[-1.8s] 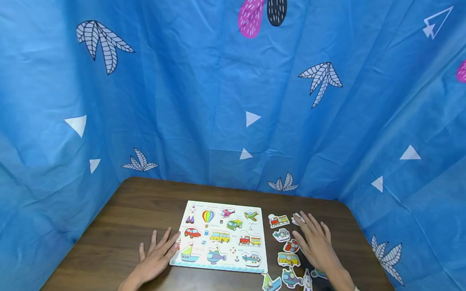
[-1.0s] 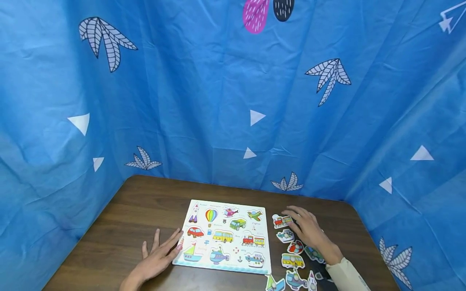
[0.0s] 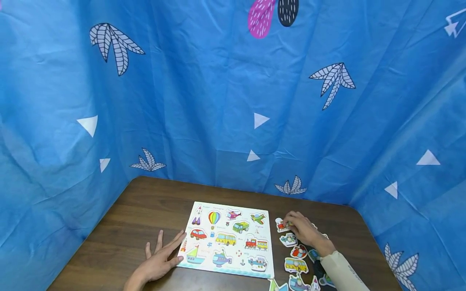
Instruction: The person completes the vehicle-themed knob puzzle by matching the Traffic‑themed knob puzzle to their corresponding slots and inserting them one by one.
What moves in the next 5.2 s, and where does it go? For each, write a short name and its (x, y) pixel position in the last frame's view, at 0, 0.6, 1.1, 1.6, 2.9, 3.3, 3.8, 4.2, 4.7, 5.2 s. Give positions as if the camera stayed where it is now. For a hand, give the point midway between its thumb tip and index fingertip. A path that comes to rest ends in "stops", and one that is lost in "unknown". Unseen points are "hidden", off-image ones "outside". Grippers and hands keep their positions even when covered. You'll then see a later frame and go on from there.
red train puzzle piece: (285, 225) (285, 223) (282, 221) (269, 230) (253, 243) stops
right hand: (287, 229) (286, 228) (283, 226) (271, 233) (253, 249) (253, 249) (253, 249) (253, 249) (253, 249) (263, 245)

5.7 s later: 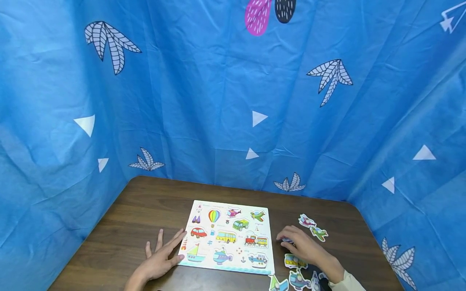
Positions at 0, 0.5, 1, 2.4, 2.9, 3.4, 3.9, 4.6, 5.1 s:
white and purple rocket puzzle piece: (315, 283) (315, 283) (315, 283) (315, 289) (316, 288) (308, 263) (286, 241) (255, 227) (234, 218)
right hand: (280, 245) (297, 257) (307, 273) outside outside (308, 266) (285, 245) (252, 231) (230, 221)

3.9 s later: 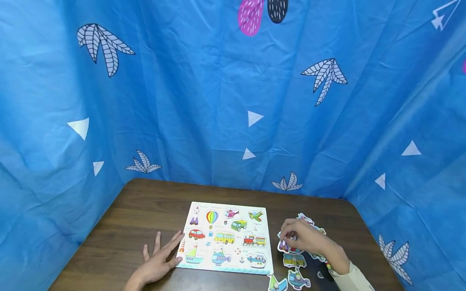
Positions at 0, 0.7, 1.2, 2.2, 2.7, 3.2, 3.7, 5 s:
white and purple rocket puzzle piece: (285, 241) (253, 228) (232, 219) (197, 215) stops
right hand: (283, 245) (250, 232) (228, 222) (195, 216) (194, 216) (193, 218) (195, 216) (257, 204)

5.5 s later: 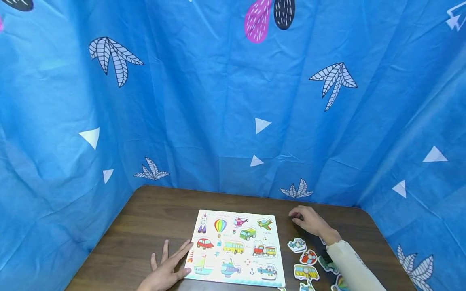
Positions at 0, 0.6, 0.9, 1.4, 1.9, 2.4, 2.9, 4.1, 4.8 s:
pink helicopter puzzle piece: (315, 229) (315, 229) (315, 229) (316, 228) (315, 227) (305, 220) (291, 217) (253, 217) (239, 220)
right hand: (293, 220) (312, 229) (315, 231) (317, 233) (316, 231) (306, 225) (291, 221) (251, 221) (236, 224)

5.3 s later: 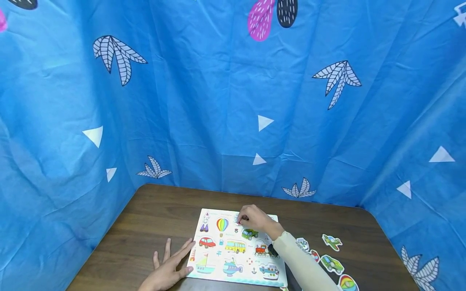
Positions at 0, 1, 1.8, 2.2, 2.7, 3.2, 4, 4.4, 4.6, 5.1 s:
green airplane puzzle piece: (332, 242) (332, 242) hidden hidden hidden (331, 241) (330, 239) (319, 233) (312, 229) (293, 225)
right hand: (237, 224) (255, 217) (284, 224) (298, 229) (320, 238) (333, 246) (330, 244) (319, 237) (312, 233) (292, 229)

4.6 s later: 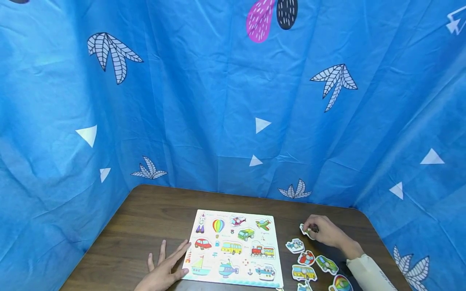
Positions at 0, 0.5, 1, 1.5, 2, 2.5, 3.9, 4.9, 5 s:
green airplane puzzle piece: (308, 230) (290, 226) (272, 224) (263, 225) stops
right hand: (308, 234) (288, 230) (272, 228) (262, 228) (260, 229) (261, 226) (292, 247) stops

